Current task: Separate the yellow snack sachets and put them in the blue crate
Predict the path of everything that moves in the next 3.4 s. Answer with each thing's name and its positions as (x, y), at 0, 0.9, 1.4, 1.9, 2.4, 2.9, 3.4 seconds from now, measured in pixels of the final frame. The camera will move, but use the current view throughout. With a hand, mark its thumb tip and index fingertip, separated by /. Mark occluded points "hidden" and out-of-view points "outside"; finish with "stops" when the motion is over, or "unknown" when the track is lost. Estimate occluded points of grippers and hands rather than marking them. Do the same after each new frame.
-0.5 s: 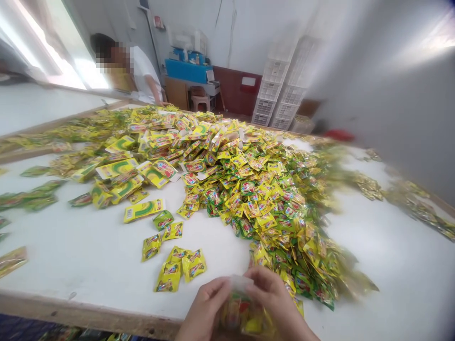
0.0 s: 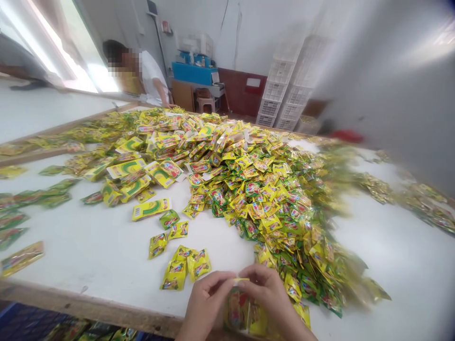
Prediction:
yellow-green snack box: (151, 208) (151, 208) (151, 208) (151, 208) (164, 216) (136, 241) (160, 278)
small yellow sachet: (199, 264) (199, 264) (199, 264) (194, 272) (215, 274) (215, 274) (214, 271)
small green sachet: hidden hidden (238, 237) (196, 262) (225, 262) (237, 272) (221, 262)
right hand: (238, 283)/(239, 279) (271, 263)/(267, 271) (233, 236)/(235, 234) (191, 273)/(191, 264) (222, 264)/(220, 254) (243, 288)/(231, 267) (227, 257)/(222, 253)

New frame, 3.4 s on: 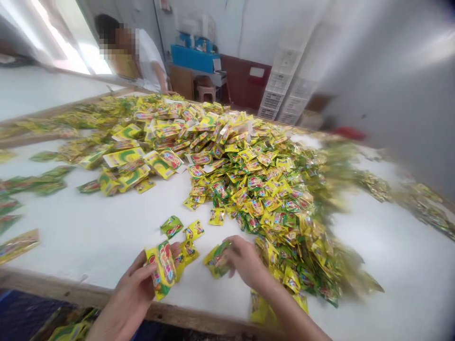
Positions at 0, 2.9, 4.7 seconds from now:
yellow-green snack box: (163, 268) (221, 285) hidden
right hand: (229, 248)/(224, 244) (227, 268)/(226, 267) (251, 251)/(245, 233)

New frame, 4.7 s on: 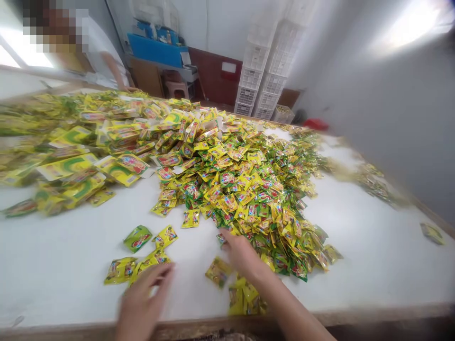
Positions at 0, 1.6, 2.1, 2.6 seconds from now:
small yellow sachet: (218, 272) (214, 248) hidden hidden
small green sachet: (223, 239) (212, 255) (210, 258) (208, 262)
right hand: (226, 248)/(220, 232) (210, 249)/(213, 255) unknown

